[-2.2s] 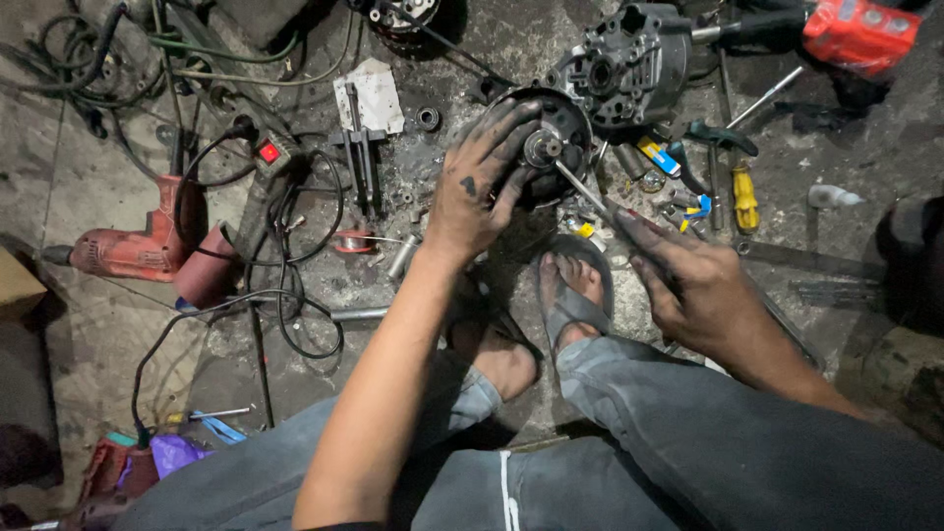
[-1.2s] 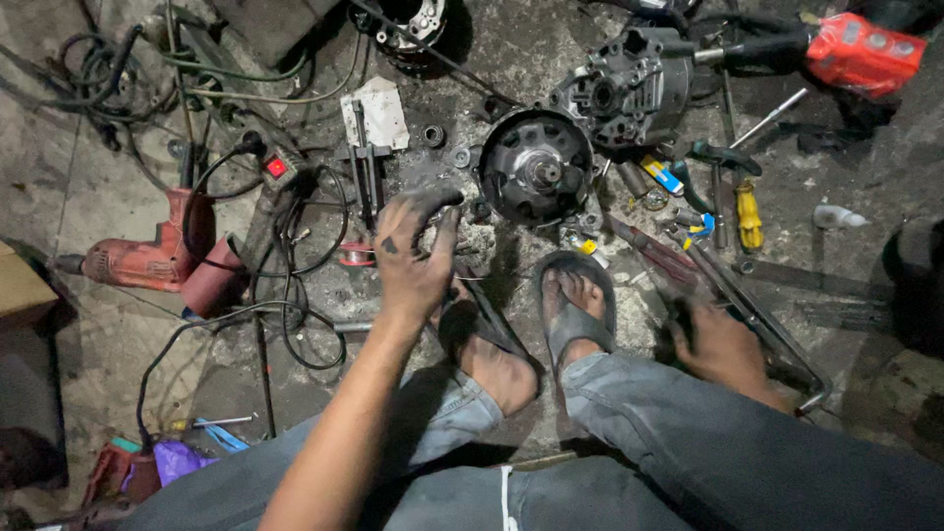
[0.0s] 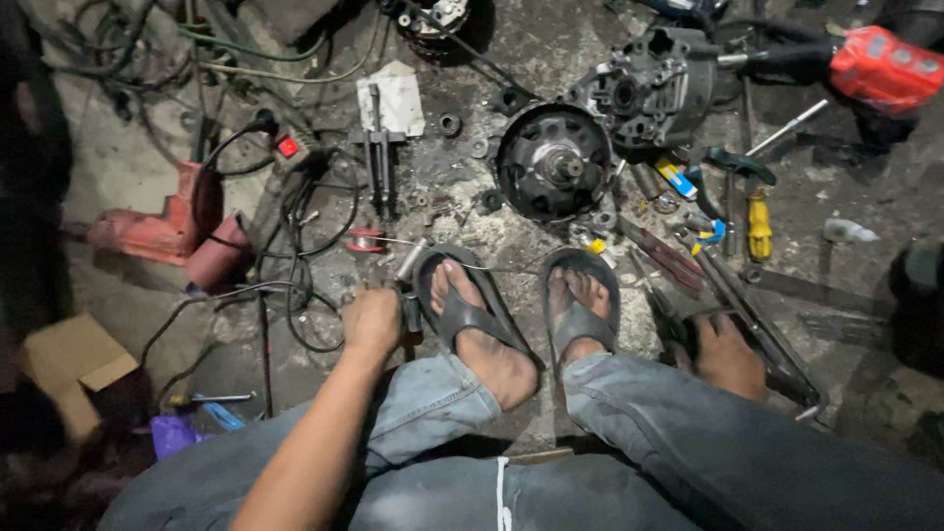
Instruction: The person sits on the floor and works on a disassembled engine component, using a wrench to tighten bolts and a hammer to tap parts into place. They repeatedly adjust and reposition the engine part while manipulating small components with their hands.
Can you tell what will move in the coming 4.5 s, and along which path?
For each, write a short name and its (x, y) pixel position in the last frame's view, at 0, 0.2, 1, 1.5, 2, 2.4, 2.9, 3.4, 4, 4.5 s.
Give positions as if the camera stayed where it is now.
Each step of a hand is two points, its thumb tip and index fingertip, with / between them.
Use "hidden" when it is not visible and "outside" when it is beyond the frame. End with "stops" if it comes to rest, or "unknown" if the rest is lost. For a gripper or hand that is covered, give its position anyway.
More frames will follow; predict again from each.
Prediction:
T-shaped metal pipe tool: (361, 307) (364, 306) (527, 98) (578, 131) (584, 128) (610, 125) (608, 119) (608, 109) (419, 256) (399, 272)
claw hammer with black handle: (699, 327) (687, 330) (702, 336) (844, 269) (852, 119) (838, 63) (792, 33) (741, 195) (706, 303) (670, 327)
left hand: (388, 306)/(386, 307) (395, 308)/(396, 304) (567, 132)/(567, 71) (617, 154)/(626, 95) (631, 151)/(635, 94) (644, 148)/(650, 80) (637, 147)/(642, 72) (623, 138)/(620, 77) (427, 273)/(407, 256) (412, 285)/(390, 281)
right hand: (672, 349)/(700, 312) (678, 348)/(701, 316) (702, 352)/(735, 321) (826, 326)/(860, 286) (776, 273)/(810, 231) (760, 247)/(795, 208) (756, 236)/(794, 204) (757, 233)/(798, 212) (704, 324)/(721, 305) (680, 320)/(698, 298)

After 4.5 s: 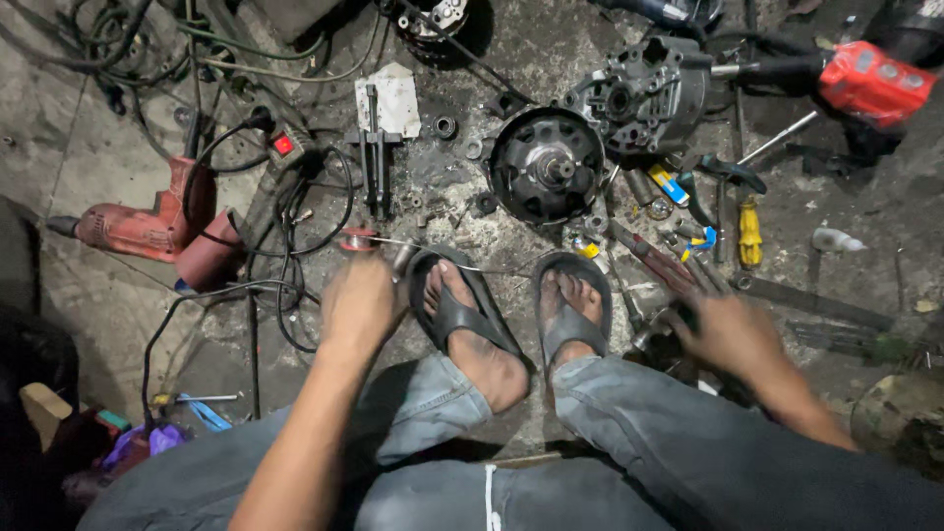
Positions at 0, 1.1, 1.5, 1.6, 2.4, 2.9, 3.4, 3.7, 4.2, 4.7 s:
alternator housing with rotor and shaft: (546, 165) (552, 151) (597, 206) (600, 212) (612, 256) (625, 261) stops
T-shaped metal pipe tool: (392, 273) (370, 280) stops
left hand: (405, 287)/(383, 282) (564, 201)/(517, 96) (618, 249)/(575, 172) (625, 253)/(578, 181) (574, 328)/(571, 227) (607, 342)/(590, 225) (611, 352)/(578, 223) (603, 355)/(590, 232) (610, 360)/(600, 238) (611, 359)/(600, 233)
right hand: (671, 326)/(689, 306) (630, 266)/(634, 235) (632, 266)/(629, 235) (641, 276)/(639, 233) (644, 307)/(648, 263) (657, 284)/(654, 244) (666, 282)/(655, 248) (676, 286)/(662, 256) (689, 280)/(669, 255) (752, 281)/(694, 253)

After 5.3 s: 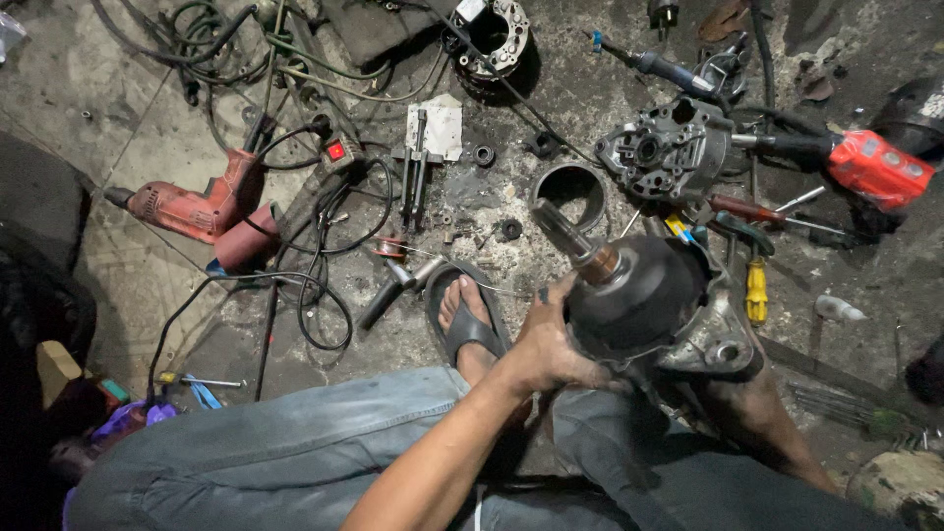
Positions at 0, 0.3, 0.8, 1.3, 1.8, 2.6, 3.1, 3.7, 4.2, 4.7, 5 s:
alternator housing with rotor and shaft: (643, 302) (650, 305) (640, 277) (596, 183) (582, 195) (575, 201) stops
T-shaped metal pipe tool: (391, 286) (391, 286) (391, 286) (391, 286) (391, 286) (383, 267) (386, 286) (512, 241) (620, 202) (604, 199) (589, 199)
claw hammer with black handle: hidden hidden (673, 386) (673, 386) (673, 386) (673, 386) (664, 382) (672, 378) (711, 358) (733, 313) (777, 279)
left hand: (620, 391)/(622, 277) (624, 381)/(614, 270) (629, 360)/(608, 240) (583, 251)/(548, 142) (565, 266)/(519, 157) (405, 282)/(396, 264) (377, 301)/(374, 291) (509, 272)/(523, 226) (575, 245)/(610, 160) (562, 235)/(597, 173) (566, 225)/(592, 183)
right hand: (707, 379)/(704, 324) (702, 359)/(700, 330) (764, 335)/(719, 279) (638, 237)/(651, 191) (619, 252)/(637, 196) (681, 356)/(692, 330) (648, 422)/(675, 388) (673, 407)/(696, 376) (718, 394)/(734, 373) (748, 354)/(772, 319) (790, 342)/(809, 283)

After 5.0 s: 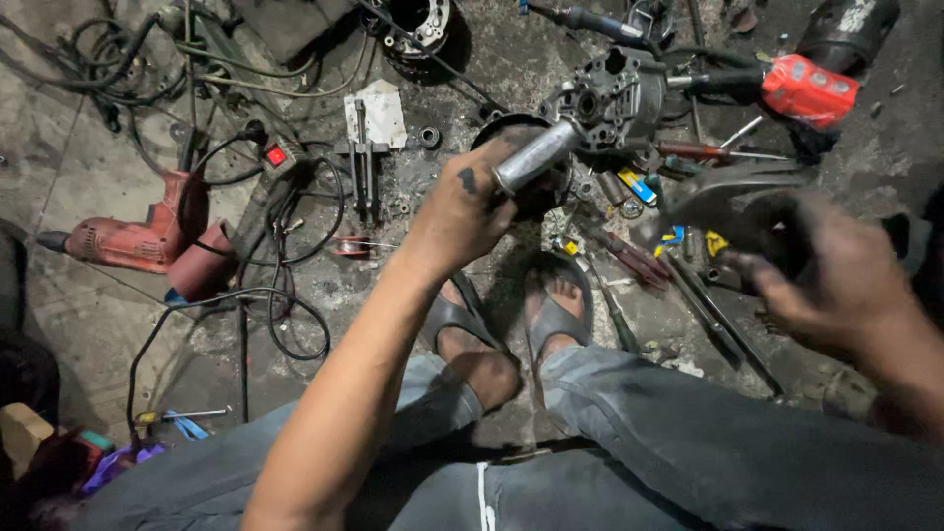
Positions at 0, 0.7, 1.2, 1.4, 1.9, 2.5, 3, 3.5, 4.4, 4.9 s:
alternator housing with rotor and shaft: (528, 162) (528, 162) (528, 162) (528, 162) (528, 162) (528, 162) (528, 162) (525, 161) (587, 234) (615, 252)
T-shaped metal pipe tool: (535, 156) (545, 154) (525, 152) (525, 155) (527, 144) (357, 341) (355, 330) (353, 314) stops
claw hammer with black handle: (730, 207) (726, 86) (627, 141) (667, 134) (781, 170) (640, 351) (624, 346) (624, 346) hidden hidden
left hand: (522, 191)/(540, 144) (521, 190)/(548, 138) (512, 183)/(538, 126) (517, 178)/(542, 127) (518, 178)/(532, 130) (360, 354)/(359, 338) (445, 276)/(405, 195) (531, 225)/(486, 134) (568, 324)/(518, 197) (597, 348)/(560, 227)
right hand: (753, 267)/(763, 208) (701, 222)/(694, 139) (719, 224)/(709, 145) (720, 231)/(697, 149) (766, 233)/(749, 185) (659, 388)/(669, 383) (620, 298)/(624, 273) (571, 237)/(585, 187) (633, 286)/(612, 234) (650, 297)/(646, 249)

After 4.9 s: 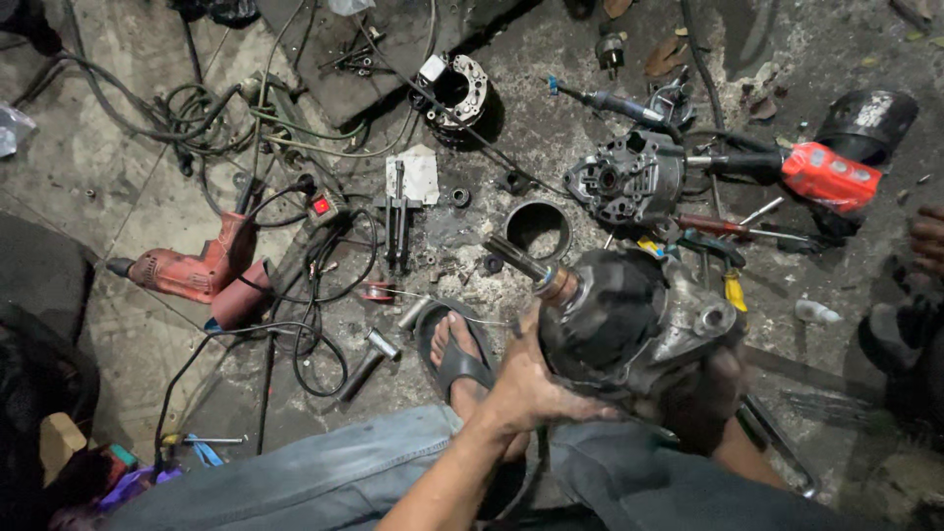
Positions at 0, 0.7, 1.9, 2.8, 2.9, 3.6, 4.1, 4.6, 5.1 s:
alternator housing with rotor and shaft: (625, 324) (624, 338) (626, 352) (624, 328) (624, 329) (620, 324) (622, 322) (620, 323) (586, 302)
left hand: (605, 417)/(576, 291) (600, 436)/(579, 325) (595, 456)/(564, 310) (621, 412)/(551, 303) (622, 413)/(551, 310) (634, 404)/(586, 294) (642, 399)/(576, 302) (642, 399)/(591, 294) (604, 361)/(552, 278)
right hand: (664, 367)/(663, 318) (673, 378)/(686, 328) (680, 337)/(662, 316) (670, 362)/(642, 340) (660, 377)/(643, 358) (683, 338)/(624, 322) (699, 341)/(630, 328) (669, 344)/(632, 323) (676, 318)/(654, 309)

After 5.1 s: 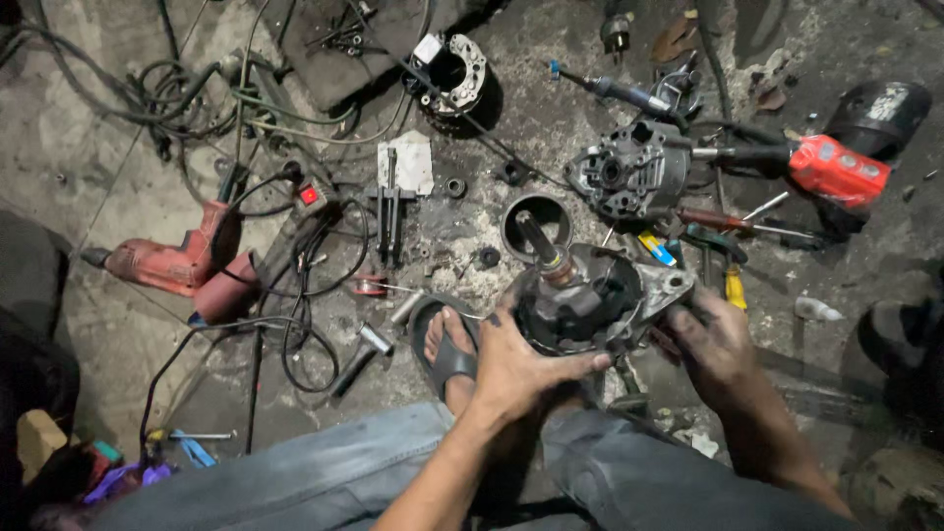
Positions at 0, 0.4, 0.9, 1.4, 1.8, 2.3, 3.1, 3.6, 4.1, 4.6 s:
alternator housing with rotor and shaft: (587, 302) (561, 235) (548, 232) stops
left hand: (604, 362)/(550, 274) (561, 299)/(511, 191) (534, 291)/(498, 192) (529, 306)/(472, 202) (470, 279)/(464, 274) (473, 332)/(457, 297) (567, 275)/(506, 206) (578, 270)/(509, 204) stops
right hand: (675, 315)/(653, 305) (618, 263)/(634, 230) (605, 275)/(608, 225) (614, 297)/(631, 239) (633, 339)/(642, 307) (621, 305)/(621, 288) (583, 271)/(585, 261) (601, 259)/(605, 237) stops

